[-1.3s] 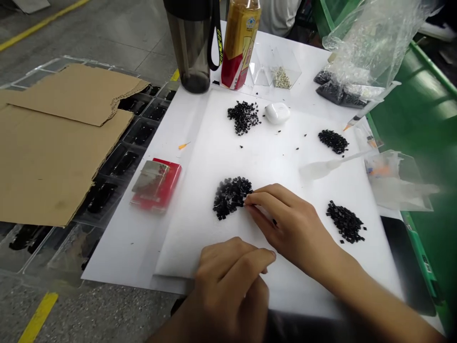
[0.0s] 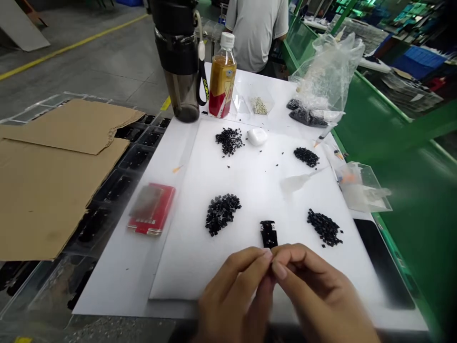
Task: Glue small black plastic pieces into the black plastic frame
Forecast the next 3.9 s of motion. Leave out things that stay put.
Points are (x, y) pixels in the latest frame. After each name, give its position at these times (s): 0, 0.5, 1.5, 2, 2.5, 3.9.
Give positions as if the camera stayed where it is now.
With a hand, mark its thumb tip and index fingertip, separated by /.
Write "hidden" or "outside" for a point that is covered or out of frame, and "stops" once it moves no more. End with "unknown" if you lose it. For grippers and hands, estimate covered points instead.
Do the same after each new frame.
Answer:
left hand: (264, 276)/(277, 260) (285, 298)/(293, 283) (283, 290)/(300, 280) (280, 296)/(302, 284) (274, 286)/(295, 286) (259, 261)/(274, 234)
right hand: (271, 270)/(270, 277) (291, 289)/(283, 290) (298, 288)/(295, 292) (290, 298)/(287, 299) (303, 302)/(300, 294) (305, 269)/(298, 262)

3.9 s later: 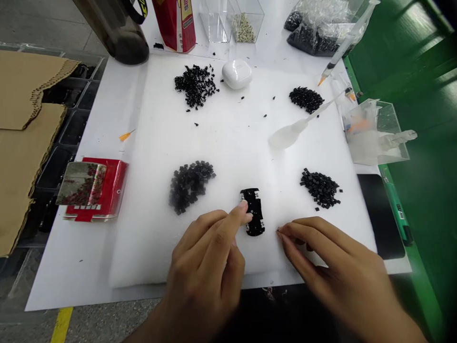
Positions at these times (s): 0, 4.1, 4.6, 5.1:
thin metal needle: hidden hidden (443, 121) (434, 130)
left hand: (231, 239)/(248, 207) (229, 244)/(256, 238) unknown

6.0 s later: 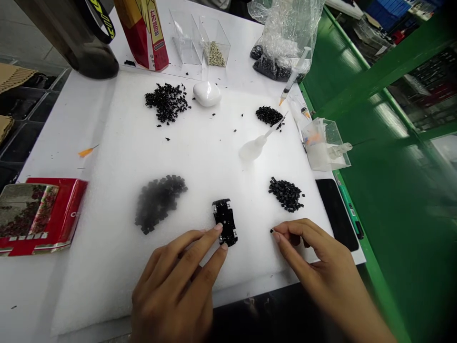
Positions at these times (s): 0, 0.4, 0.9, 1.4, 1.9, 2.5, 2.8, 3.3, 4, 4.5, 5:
black plastic frame: (225, 222) (225, 223) (221, 223) (221, 224) (219, 227) (215, 220) (219, 226) (222, 225) (221, 227) (212, 225) (216, 227)
small black plastic piece: (272, 231) (258, 242) (236, 239) hidden hidden hidden hidden hidden hidden hidden hidden
small black plastic piece: hidden hidden hidden hidden hidden hidden (247, 225) (252, 223) (248, 236) (218, 247) hidden
left hand: (201, 259)/(227, 251) (202, 258)/(228, 251) (203, 260)/(227, 251) (207, 259)/(226, 251) (206, 265)/(224, 253) (204, 269)/(225, 251) (203, 265)/(225, 253) (202, 260)/(227, 253) (201, 264)/(226, 256) (191, 262)/(211, 221) (195, 260)/(217, 228)
right hand: (279, 238)/(276, 235) (266, 246)/(261, 243) (254, 250)/(236, 238) (261, 260)/(240, 242) (243, 233)/(233, 226) (192, 215)/(190, 218) (256, 230)/(253, 229) (265, 226)/(258, 225) (254, 241)/(248, 240) (240, 257)/(218, 242) (244, 273)/(224, 254)

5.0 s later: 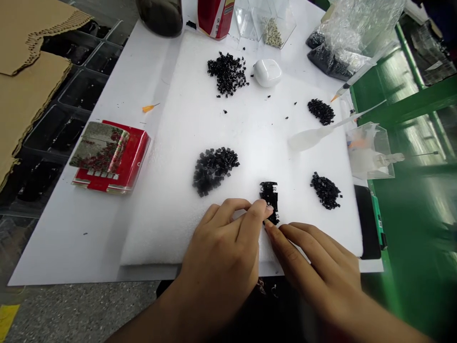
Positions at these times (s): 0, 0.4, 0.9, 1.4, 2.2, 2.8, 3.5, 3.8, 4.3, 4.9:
black plastic frame: (270, 202) (272, 188) (278, 221) (279, 213) (278, 212) (268, 215) (273, 219) (274, 218) (272, 214) (268, 209)
white glue bottle with long nozzle: (306, 140) (306, 140) (378, 224) (352, 227) (351, 225) (362, 229) (350, 226) (349, 226) (365, 209) (314, 152)
left hand: (246, 228)/(270, 204) (252, 217)/(290, 203) (260, 227)/(281, 206) (265, 221)/(280, 212) (269, 221)/(279, 212) (261, 224)/(275, 223) (265, 229)/(276, 227) (266, 226)/(277, 225) (263, 226)/(276, 221) (266, 229)/(294, 225)
right hand: (287, 249)/(272, 229) (316, 160)/(350, 129) (389, 199)/(379, 214) (355, 202)/(349, 225) (348, 200)/(345, 217) (355, 205)/(371, 242) (341, 205)/(345, 215) (340, 204)/(341, 216) (366, 182)/(361, 193) (438, 140)/(452, 133)

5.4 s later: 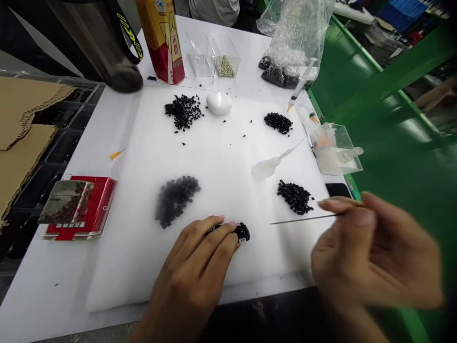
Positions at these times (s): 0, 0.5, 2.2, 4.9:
black plastic frame: (239, 232) (240, 232) (223, 232) (234, 235)
white glue bottle with long nozzle: (265, 169) (265, 169) (265, 169) (353, 229)
thin metal needle: (314, 218) (281, 220) (401, 136) hidden
left hand: (225, 246)/(241, 237) (228, 245)/(241, 235) (220, 249)/(250, 240) (222, 247)/(235, 214)
right hand: (328, 214)/(351, 199) (294, 215)/(307, 198) outside (357, 203)/(348, 228)

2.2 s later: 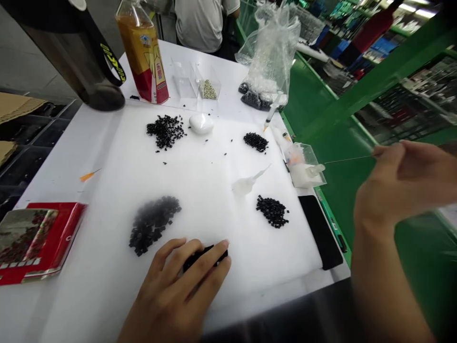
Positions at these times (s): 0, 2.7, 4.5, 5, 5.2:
black plastic frame: (204, 255) (214, 260) (217, 249) stops
white glue bottle with long nozzle: (243, 187) (320, 244) hidden (274, 255) (274, 254)
left hand: (200, 276)/(231, 262) (203, 273)/(215, 236) (207, 265)/(215, 232) stops
right hand: (404, 143)/(398, 137) (320, 220)/(316, 242) unknown

